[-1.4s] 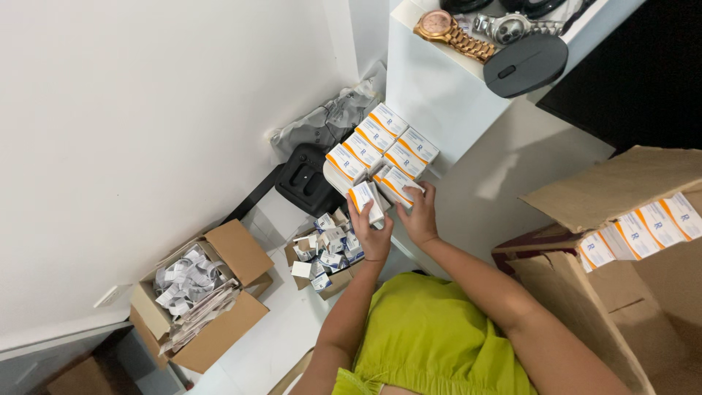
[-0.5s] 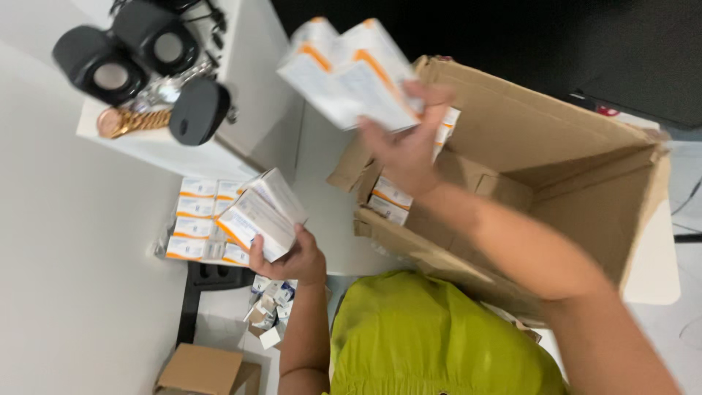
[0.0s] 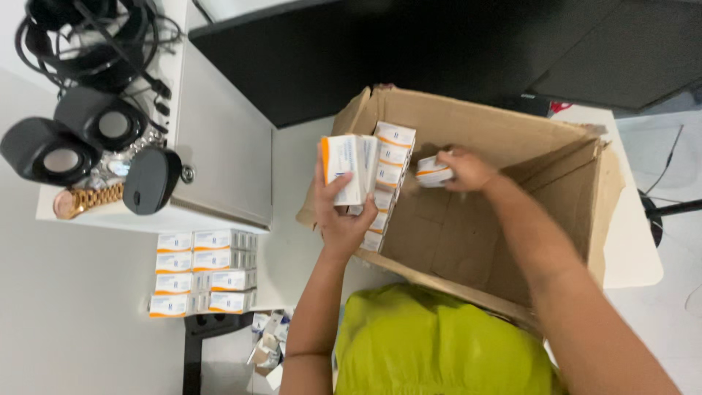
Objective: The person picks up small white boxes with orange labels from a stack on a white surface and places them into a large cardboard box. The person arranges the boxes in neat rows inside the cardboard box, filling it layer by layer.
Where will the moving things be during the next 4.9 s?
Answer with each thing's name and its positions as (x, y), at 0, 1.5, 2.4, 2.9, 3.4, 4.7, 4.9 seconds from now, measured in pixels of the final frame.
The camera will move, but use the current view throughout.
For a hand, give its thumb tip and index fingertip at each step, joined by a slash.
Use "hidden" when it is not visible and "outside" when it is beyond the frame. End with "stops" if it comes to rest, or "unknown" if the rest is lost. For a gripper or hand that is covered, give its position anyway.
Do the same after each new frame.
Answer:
pair of white and orange medicine boxes: (349, 169) (349, 163) (421, 216) (419, 202) (428, 209) (413, 199) (413, 199)
left hand: (369, 193)/(347, 173) (376, 192)/(365, 164) (386, 187)/(338, 148) (392, 190)/(358, 152) (393, 192)/(361, 156) (381, 188)/(353, 155) (383, 189)/(355, 155)
right hand: (445, 183)/(437, 162) (378, 139)/(382, 122) (423, 228)/(413, 202) (425, 221)/(427, 196) (436, 236)/(435, 202) (379, 191)/(390, 143) (382, 200)/(386, 157)

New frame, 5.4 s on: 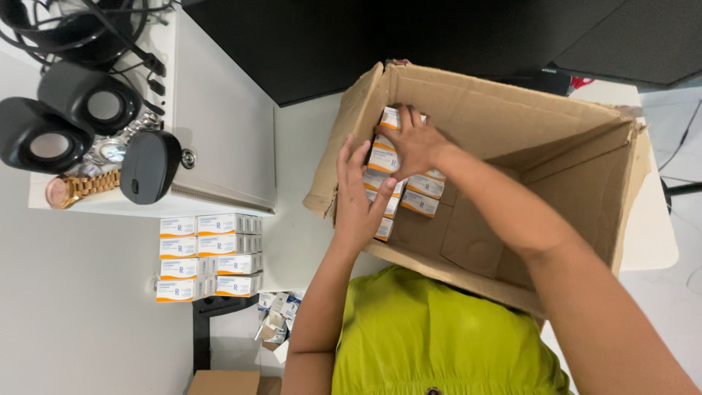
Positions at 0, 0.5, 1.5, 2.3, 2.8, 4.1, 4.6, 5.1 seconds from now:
white and orange medicine box: (387, 139) (414, 137) (480, 164) (474, 160) (469, 158) (478, 156) stops
white and orange medicine box: (383, 160) (383, 160) (396, 155) (468, 188) (464, 174) (471, 172) stops
left hand: (393, 179)/(367, 144) (417, 191)/(409, 170) (392, 179)/(383, 156) (401, 187)/(390, 160) (402, 185)/(389, 156) (403, 183)/(388, 155) (354, 209)/(345, 193) (204, 282)/(148, 289)
right hand: (395, 186)/(379, 128) (410, 163)/(409, 122) (398, 164)/(407, 146) (470, 185)/(477, 166) (454, 182)/(474, 152) (418, 191)/(429, 178) (405, 136)/(408, 123) (249, 259)/(237, 248)

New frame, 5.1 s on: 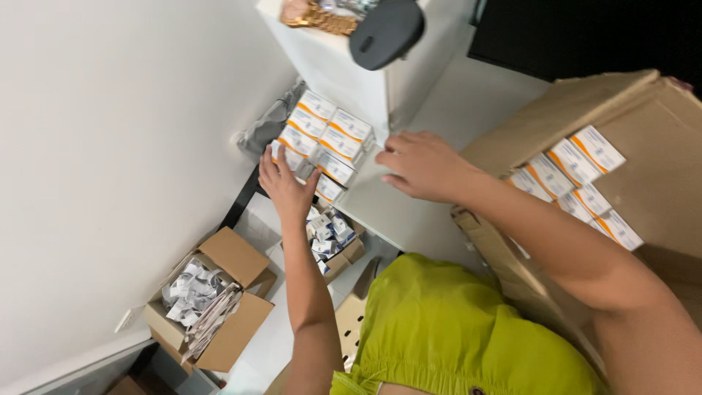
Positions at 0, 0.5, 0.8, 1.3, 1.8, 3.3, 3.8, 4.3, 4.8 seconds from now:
white and orange medicine box: hidden (298, 144) (305, 140) (623, 198) (579, 263) (586, 254) stops
white and orange medicine box: hidden hidden (301, 150) (463, 158) (628, 224) (617, 219) (588, 203) (585, 235) (560, 272)
left hand: (320, 171)/(282, 146) (318, 162)/(285, 126) (329, 160)/(288, 120) (494, 184)/(475, 114) (626, 273)/(676, 199) (625, 265)/(651, 191) (601, 237)/(634, 160) (622, 254)/(627, 160) (620, 256)/(626, 167)
right hand: (390, 179)/(385, 163) (381, 191)/(373, 175) (359, 165)/(350, 129) (623, 204)/(605, 174) (595, 252)/(619, 254) (586, 262)/(585, 260) (594, 196)/(574, 193) (596, 234)/(579, 225) (573, 274)/(569, 273)

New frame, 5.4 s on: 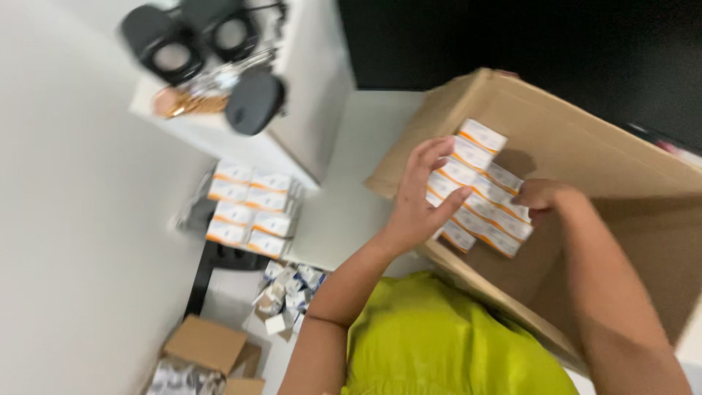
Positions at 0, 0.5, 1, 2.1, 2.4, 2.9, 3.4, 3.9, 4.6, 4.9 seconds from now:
white and orange medicine box: hidden hidden (224, 179) (272, 202) (460, 159) (516, 270) (487, 255) stops
white and orange medicine box: hidden hidden hidden (262, 221) (395, 173) (471, 201) (475, 206) (474, 211) (450, 263) (448, 264)
left hand: (466, 192)/(451, 144) (223, 211)/(197, 197) (238, 191)/(221, 172) (290, 233)/(254, 205) (431, 196)/(408, 141) (493, 220)/(500, 155) (497, 226)/(506, 162) (493, 239)/(490, 161) (492, 229)/(472, 153) (490, 228)/(470, 156)
right hand: (510, 201)/(520, 206) (343, 198)/(332, 179) (337, 211)/(324, 194) (298, 239)/(281, 179) (473, 182)/(468, 125) (526, 280)/(515, 269) (508, 256)/(506, 245) (478, 212)/(465, 197) (446, 264)/(450, 246) (445, 261)/(452, 250)

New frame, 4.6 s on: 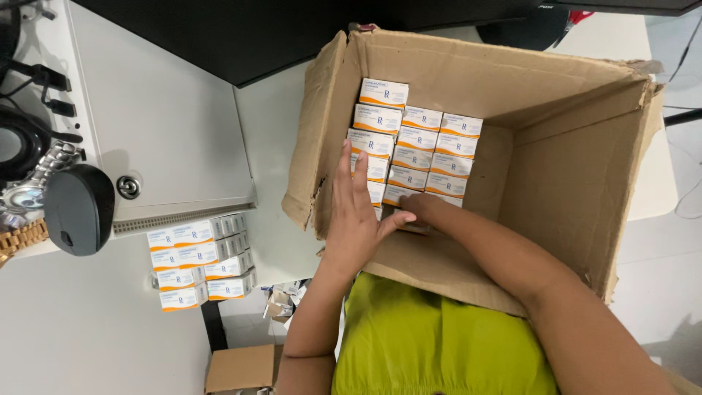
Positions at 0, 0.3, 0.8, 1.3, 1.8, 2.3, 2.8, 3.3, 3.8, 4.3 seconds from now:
white and orange medicine box: (410, 223) (408, 226) hidden hidden hidden hidden (419, 238) stops
white and orange medicine box: hidden hidden hidden (77, 340) (137, 343) (458, 250) (457, 238) (460, 254) stops
white and orange medicine box: hidden hidden hidden hidden (191, 318) (375, 220) (380, 205) (384, 214) (393, 175) (504, 149)
left hand: (416, 219)/(360, 152) (414, 219)/(360, 155) (198, 282)/(162, 283) (207, 239)/(146, 243) (255, 275)/(157, 302) (413, 231)/(356, 191) (408, 217)/(357, 166) (409, 221)/(360, 168) (427, 202)/(398, 137) (417, 213)/(364, 148)
right hand: (406, 230)/(404, 208) (404, 227)/(406, 212) (376, 193)/(394, 172) (245, 290)/(238, 267) (224, 295)/(200, 240) (469, 232)/(472, 221) (449, 231)/(459, 216) (451, 212)/(449, 193) (402, 199)/(389, 158) (508, 138)/(503, 133)

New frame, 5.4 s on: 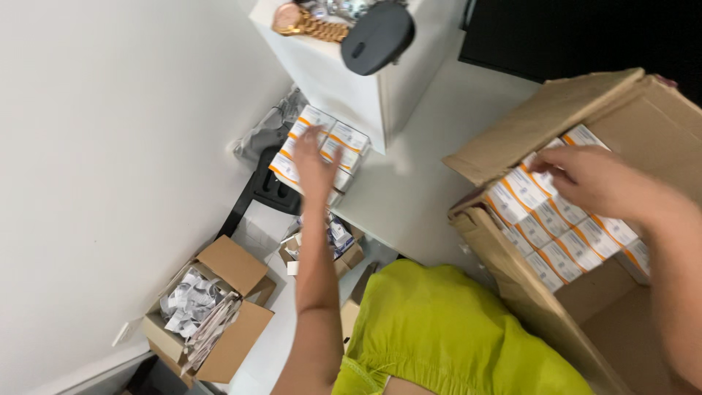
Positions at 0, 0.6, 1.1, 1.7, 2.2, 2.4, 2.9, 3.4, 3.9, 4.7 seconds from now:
white and orange medicine box: (287, 170) (293, 161) (585, 145) (623, 282) (625, 275) stops
white and orange medicine box: hidden (286, 173) (566, 155) (642, 228) (642, 227) (645, 230) outside (647, 290) (609, 294) (607, 279)
left hand: (342, 146)/(317, 121) (314, 173)/(266, 148) (556, 201)/(541, 136) (607, 263)/(641, 187) (611, 263)/(644, 186) (610, 265)/(647, 188) (641, 244)/outside (626, 269)/(680, 186) (595, 261)/(634, 188) (352, 147)/(331, 120)
right hand: (552, 177)/(539, 171) (450, 182)/(435, 175) (587, 176)/(606, 133) (643, 286)/(645, 270) (632, 285)/(637, 277) (610, 292)/(616, 288) (666, 223)/(638, 194) (642, 286)/(644, 275) (625, 289)/(625, 285) (600, 207)/(606, 209)

